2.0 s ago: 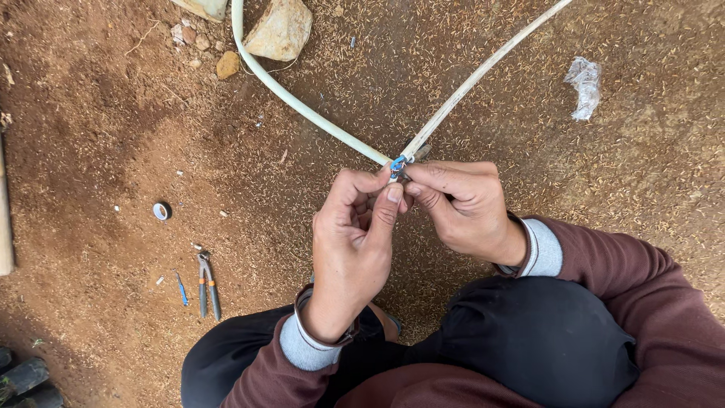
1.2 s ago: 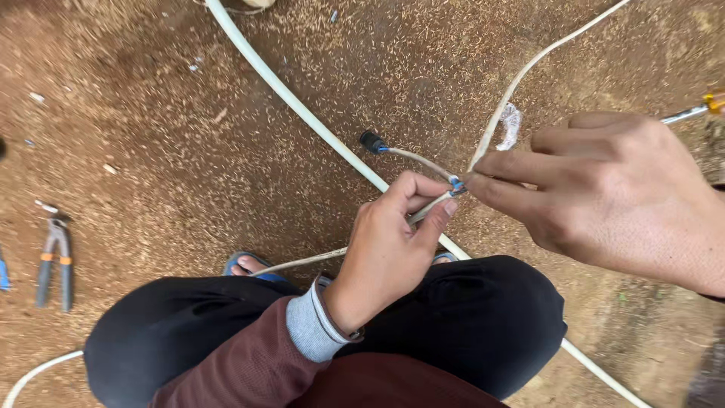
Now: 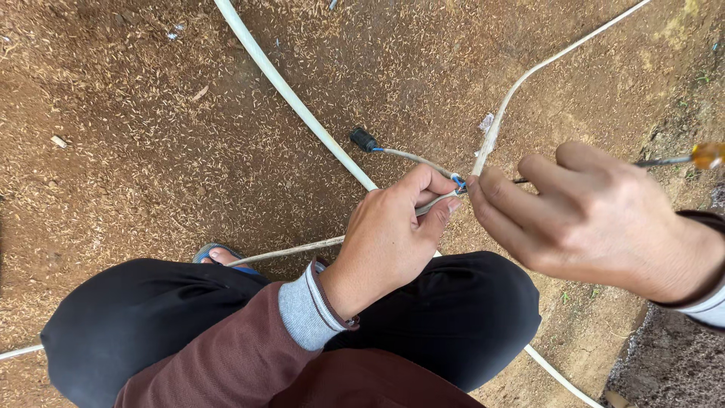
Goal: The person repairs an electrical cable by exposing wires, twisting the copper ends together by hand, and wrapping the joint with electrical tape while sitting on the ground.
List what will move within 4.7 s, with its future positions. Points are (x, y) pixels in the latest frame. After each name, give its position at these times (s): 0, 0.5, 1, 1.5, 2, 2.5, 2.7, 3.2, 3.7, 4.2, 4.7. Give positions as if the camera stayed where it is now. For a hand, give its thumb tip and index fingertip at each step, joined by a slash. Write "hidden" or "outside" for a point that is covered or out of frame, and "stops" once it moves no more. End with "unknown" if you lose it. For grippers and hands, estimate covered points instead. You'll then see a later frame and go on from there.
white electrical cable with black socket: (459, 185) (455, 188) (456, 193) (457, 195) (435, 158) (424, 187) (419, 201) (465, 227) (503, 253) (453, 267) (393, 252)
orange-handled screwdriver: (668, 161) (633, 113) (586, 111) (563, 116) hidden hidden hidden outside outside hidden hidden
left hand: (454, 204)/(446, 194) (448, 206)/(440, 196) (449, 208)/(443, 202) (449, 208)/(445, 199) (426, 176)/(424, 161) (414, 206)/(416, 195) (416, 217)/(414, 205) (483, 228)/(473, 212) (520, 269)/(506, 250) (514, 277)/(550, 281) (481, 282)/(470, 286)
right hand: (508, 199)/(485, 180) (494, 174)/(485, 178) (483, 190)/(476, 185) (483, 186)/(468, 187) (521, 170)/(529, 149) (518, 266)/(509, 259) (571, 339)/(559, 333) outside (398, 338)/(387, 310) (373, 375)/(364, 365) (233, 389)/(230, 389)

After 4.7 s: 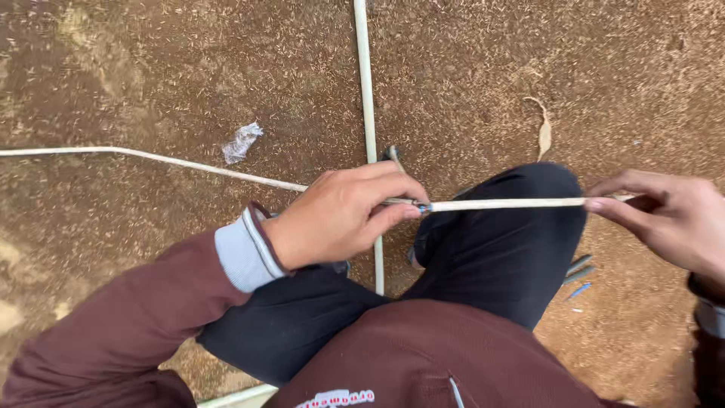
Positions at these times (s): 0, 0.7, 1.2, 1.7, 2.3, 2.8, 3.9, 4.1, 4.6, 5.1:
white electrical cable with black socket: (421, 207) (400, 226) (423, 233) (425, 231) (429, 236) (437, 232) (432, 239) (432, 239) (429, 245) (411, 222)
orange-handled screwdriver: hidden hidden hidden hidden hidden (411, 237) hidden hidden hidden (474, 325)
left hand: (409, 214)/(414, 203) (390, 234)/(390, 215) (392, 237)/(389, 229) (391, 240)/(388, 231) (397, 241)/(391, 234) (401, 241)/(399, 229) (401, 245)/(403, 233) (402, 246)/(401, 234) (405, 251)/(402, 236) (399, 223)/(398, 211)
right hand: (594, 210)/(596, 199) (450, 254)/(433, 232) (435, 233)/(430, 228) (443, 234)/(437, 229) (448, 238)/(441, 231) (452, 231)/(443, 227) (450, 238)/(445, 222) (444, 240)/(441, 229) (442, 245)/(435, 230) (449, 246)/(434, 237)

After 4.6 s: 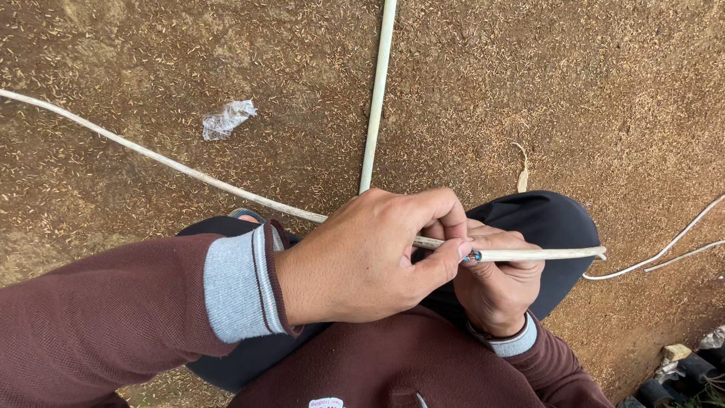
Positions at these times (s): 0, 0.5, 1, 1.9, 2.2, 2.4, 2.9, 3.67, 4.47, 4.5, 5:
white electrical cable with black socket: (472, 256) (469, 224) (470, 225) (469, 224) (465, 228) (466, 229) (477, 230) (478, 248) stops
orange-handled screwdriver: hidden (503, 358) (687, 238) (693, 225) (674, 209) (672, 202) (682, 209) (682, 231) (675, 229) (675, 228) (680, 221)
left hand: (463, 255)/(453, 240) (458, 222)/(449, 211) (461, 220)/(454, 208) (457, 220)/(451, 212) (459, 222)/(451, 212) (457, 224)/(452, 215) (460, 228)/(452, 219) (465, 248)/(454, 236) (467, 258)/(451, 242) stops
right hand: (473, 262)/(469, 244) (477, 265)/(461, 254) (485, 241)/(478, 202) (500, 243)/(473, 211) (478, 237)/(481, 217) (477, 232)/(486, 228) (507, 246)/(495, 217) (501, 263)/(500, 244) (504, 272)/(505, 263) (504, 272)/(504, 264) (497, 272)/(495, 257)

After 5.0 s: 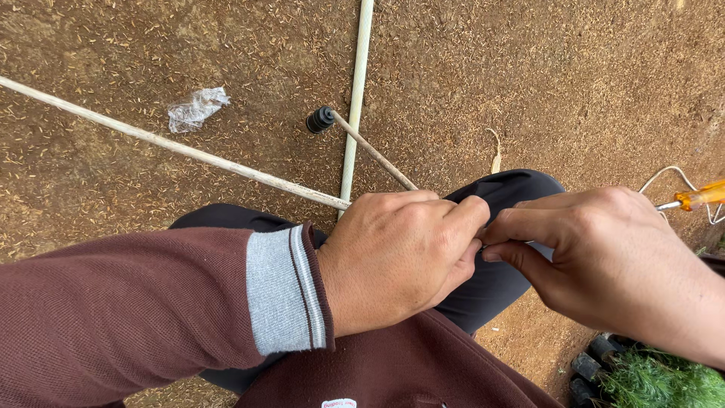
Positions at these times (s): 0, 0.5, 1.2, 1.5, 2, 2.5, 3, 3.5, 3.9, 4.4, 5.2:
white electrical cable with black socket: (481, 241) (482, 233) (453, 207) (445, 216) (424, 256) (406, 268) (402, 257) (402, 249) (400, 248) (402, 246) (405, 226)
orange-handled screwdriver: (668, 205) (706, 282) (497, 206) (547, 175) (554, 220) (523, 223) (509, 219) (517, 195) (520, 201) (534, 216) (439, 188)
left hand: (477, 254)/(462, 235) (480, 237)/(461, 224) (437, 212)/(436, 191) (424, 222)/(419, 197) (411, 273)/(400, 263) (390, 294)/(389, 278) (398, 278)/(385, 270) (400, 265)/(384, 264) (400, 267)/(386, 262) (401, 261)/(385, 262) (398, 240)/(389, 222)
right hand: (499, 259)/(496, 245) (513, 271)/(492, 230) (483, 215)/(471, 198) (480, 221)/(480, 155) (491, 244)/(448, 203) (430, 270)/(409, 242) (430, 258)/(401, 229) (431, 249)/(403, 226) (438, 253)/(401, 224) (426, 243)/(400, 216) (451, 207)/(431, 160)

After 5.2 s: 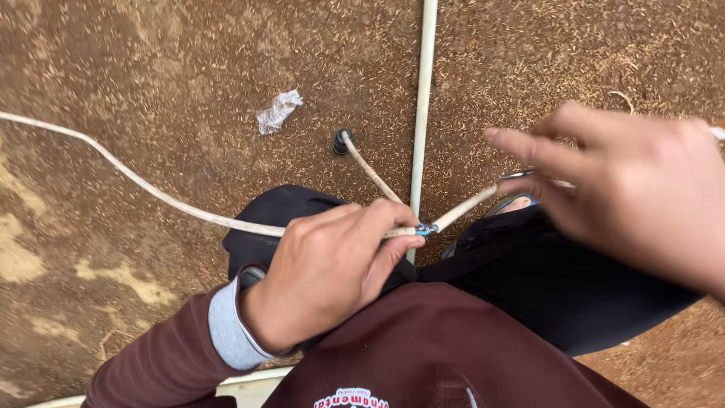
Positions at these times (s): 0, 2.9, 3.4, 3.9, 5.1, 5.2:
white electrical cable with black socket: (425, 229) hidden hidden hidden outside outside
orange-handled screwdriver: (519, 175) (522, 266) (522, 266) (522, 266) hidden hidden
roll of black electrical tape: hidden (581, 269) (581, 269) (581, 269) outside outside
small blue utility knife: hidden (664, 347) (653, 334) (639, 307) outside outside
right hand: (509, 203)/(484, 147) (666, 343)/(682, 351) (651, 331)/(656, 335) (644, 298)/(645, 302) outside outside

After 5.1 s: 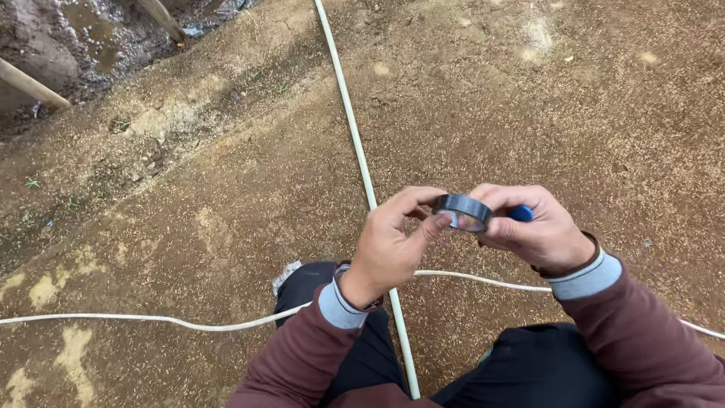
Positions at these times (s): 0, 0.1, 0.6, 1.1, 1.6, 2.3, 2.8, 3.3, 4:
roll of black electrical tape: (462, 212) (452, 208) (470, 211) (420, 194) (446, 208) (445, 237) (481, 239) (473, 241) (454, 237)
small blue utility knife: (521, 213) (518, 218) (516, 217) (472, 265) (501, 229) (501, 253) (526, 232) (520, 240) (483, 256)
left hand: (453, 219)/(450, 189) (443, 220)/(436, 194) (453, 238)/(455, 215) (413, 206)/(422, 199) (429, 220)/(441, 213) (434, 236)/(432, 208) (456, 259)/(452, 226) (451, 250)/(450, 230) (424, 240)/(418, 230)
right hand: (490, 227)/(473, 215) (479, 230)/(464, 210) (486, 215)/(472, 195) (440, 243)/(441, 203) (486, 206)/(471, 173) (462, 249)/(453, 233) (487, 223)/(469, 211) (476, 227)/(463, 212) (438, 257)/(450, 228)

